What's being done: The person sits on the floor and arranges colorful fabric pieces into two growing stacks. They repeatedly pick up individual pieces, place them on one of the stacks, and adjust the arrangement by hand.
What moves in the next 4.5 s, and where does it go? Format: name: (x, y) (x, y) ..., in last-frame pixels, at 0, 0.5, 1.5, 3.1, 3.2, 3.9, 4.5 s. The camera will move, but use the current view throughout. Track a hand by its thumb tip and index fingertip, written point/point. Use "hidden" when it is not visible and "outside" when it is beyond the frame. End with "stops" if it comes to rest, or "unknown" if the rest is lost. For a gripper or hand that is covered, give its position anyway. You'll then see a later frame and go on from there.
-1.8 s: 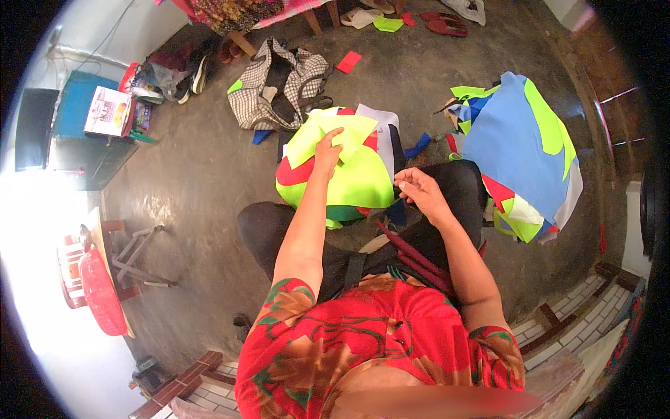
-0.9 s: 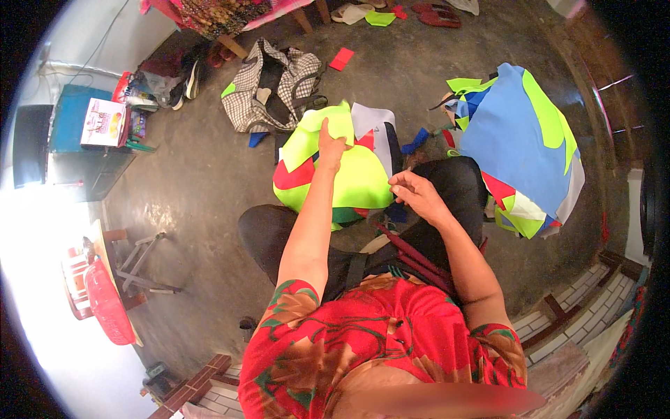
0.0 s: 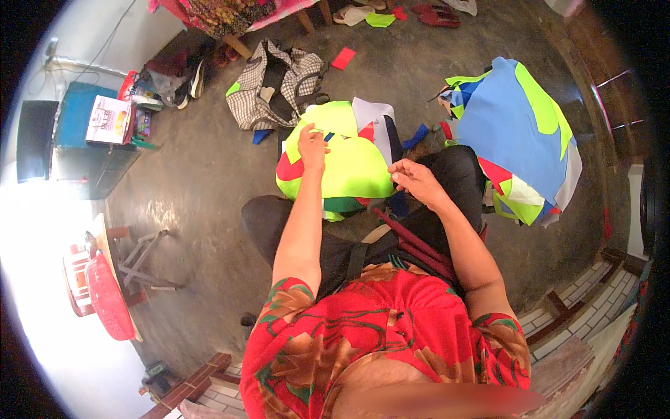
light gray fabric piece: (569, 178) (569, 178) (569, 178) (553, 170) (474, 143) (375, 183) (360, 113)
left hand: (324, 134)/(315, 125) (316, 129)/(307, 118) (349, 171)/(334, 148) (348, 174)/(334, 151) (361, 177)/(347, 156) (359, 177)/(359, 165) (363, 136)/(360, 122)
right hand: (395, 176)/(391, 173) (392, 178)/(389, 175) (387, 179)/(385, 173) (573, 188)/(570, 170) (500, 160)/(488, 137) (408, 169)/(405, 166) (406, 168)/(403, 166)

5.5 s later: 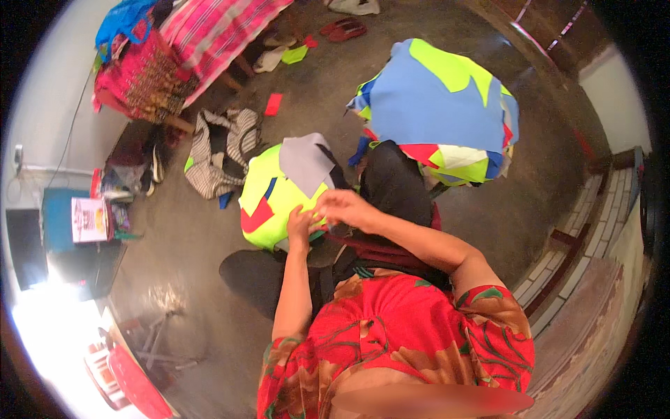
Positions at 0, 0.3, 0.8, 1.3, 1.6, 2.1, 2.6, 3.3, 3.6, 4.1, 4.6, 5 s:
neon yellow fabric piece: (442, 65) (442, 65) (442, 65) (442, 65) (442, 65) (442, 65) (442, 65) (442, 65) (439, 62) (438, 62) (459, 45) (330, 163)
neon yellow fabric piece: (479, 80) (479, 80) (479, 80) (479, 80) (479, 80) (479, 80) (479, 80) (479, 80) (479, 80) (461, 61) (478, 56) (355, 157)
right hand: (322, 211)/(318, 212) (302, 359)/(276, 357) outside (300, 417)/outside outside outside (324, 404)/(301, 415) (468, 94)/(467, 74) (464, 85)/(465, 69) (471, 72)/(467, 66) (476, 48)/(479, 38) (360, 139)/(356, 136)

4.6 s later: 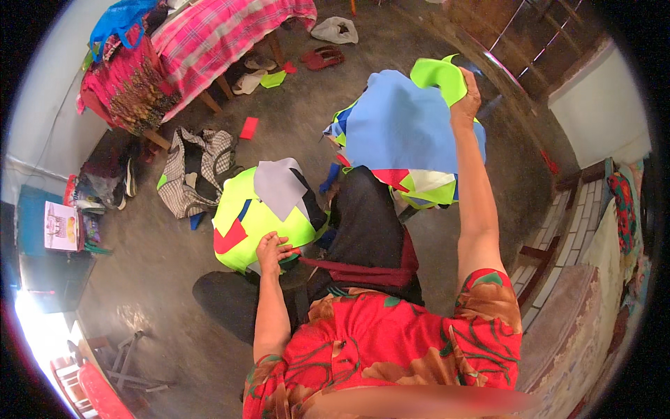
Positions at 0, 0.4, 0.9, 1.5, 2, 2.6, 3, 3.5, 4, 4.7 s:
neon yellow fabric piece: (434, 75) (306, 186) (296, 205) (269, 238) (235, 229) (235, 217) (237, 209) (240, 211) (229, 218) (229, 218)
neon yellow fabric piece: (451, 86) (329, 182) (287, 235) (281, 251) (283, 242) (281, 241) (288, 238) (288, 239) (277, 245) (274, 253)
left hand: (275, 236)/(276, 233) (276, 236)/(276, 233) (276, 231)/(288, 231) (274, 230)/(276, 224) (238, 217)/(234, 215) (249, 226)/(246, 226) (231, 196)/(227, 192) (251, 222)/(236, 217) (267, 235)/(269, 232) (268, 239)/(265, 228)
right hand: (450, 78)/(453, 69) (337, 162)/(333, 160) (309, 191)/(305, 185) (295, 223)/(289, 220) (301, 205)/(301, 204) (299, 210)/(300, 210) (297, 211)/(298, 211) (297, 211)/(299, 211) (295, 207)/(293, 207) (299, 220)/(296, 213)

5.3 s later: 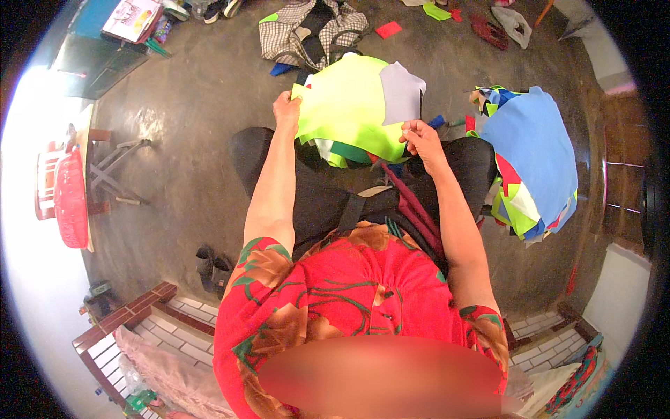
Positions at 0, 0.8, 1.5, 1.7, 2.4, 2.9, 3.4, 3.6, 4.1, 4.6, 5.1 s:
neon yellow fabric piece: (322, 110) (317, 107) (305, 101) (321, 112) (326, 109) (331, 108) (332, 98) stops
left hand: (300, 98)/(298, 95) (295, 119)/(304, 113) (299, 109)/(301, 102) (310, 130)/(311, 122) (308, 131)/(310, 121) (314, 125)/(294, 113) (342, 133)/(330, 110) stops
right hand: (405, 132)/(403, 130) (404, 132)/(402, 131) (400, 135)/(398, 135) (401, 136)/(399, 134) (399, 136)/(397, 134) (402, 137)/(399, 135) (395, 139)/(392, 135) (392, 137)/(389, 134) (487, 157)/(490, 151) (546, 224)/(548, 223) (545, 216)/(546, 218)

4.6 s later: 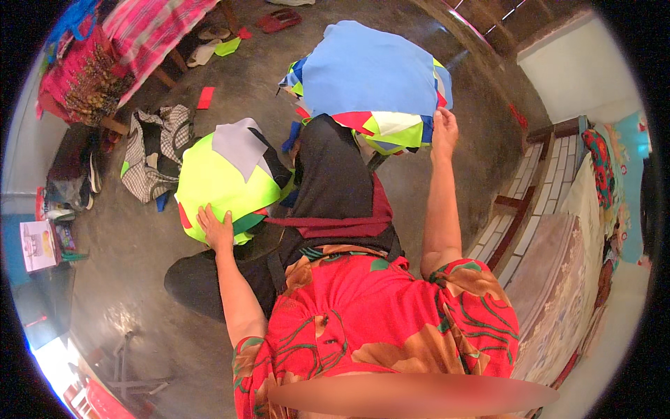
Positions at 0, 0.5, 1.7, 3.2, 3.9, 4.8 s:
large light blue fabric piece: (371, 71) (371, 72) (351, 59) (248, 188) (235, 169) (177, 140)
right hand: (437, 112)/(439, 109) (432, 106)/(435, 107) (399, 25)/(394, 19) (260, 163)/(262, 167) (281, 124)/(279, 124) (235, 96)/(229, 94)

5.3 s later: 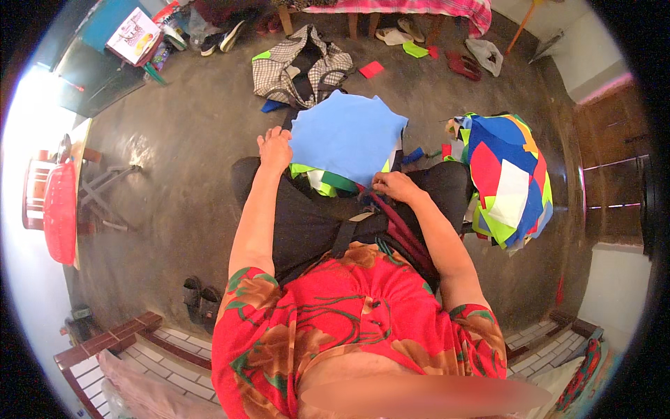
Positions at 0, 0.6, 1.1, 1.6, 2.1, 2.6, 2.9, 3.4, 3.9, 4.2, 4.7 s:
white rectangular fabric piece: (510, 193) (510, 193) (510, 193) (511, 188) (510, 190) (521, 178) (438, 157) (381, 152) (379, 150) stops
left hand: (284, 145)/(289, 138) (302, 160)/(316, 150) (302, 164)/(310, 153) (304, 165)/(309, 153) (305, 164)/(309, 153) (310, 163)/(312, 153) (311, 163)/(314, 153) (312, 162)/(315, 151) (312, 160)/(313, 150) (307, 161)/(310, 151) (304, 161)/(308, 151)
right hand: (376, 188)/(376, 183) (371, 183)/(371, 180) (493, 181)/(497, 178) (495, 191)/(508, 189) (497, 187)/(503, 190) (526, 187)/(524, 185) (463, 147)/(462, 142) (398, 152)/(398, 152) (369, 177)/(374, 156) (375, 169)/(380, 147) (520, 200)/(535, 196)

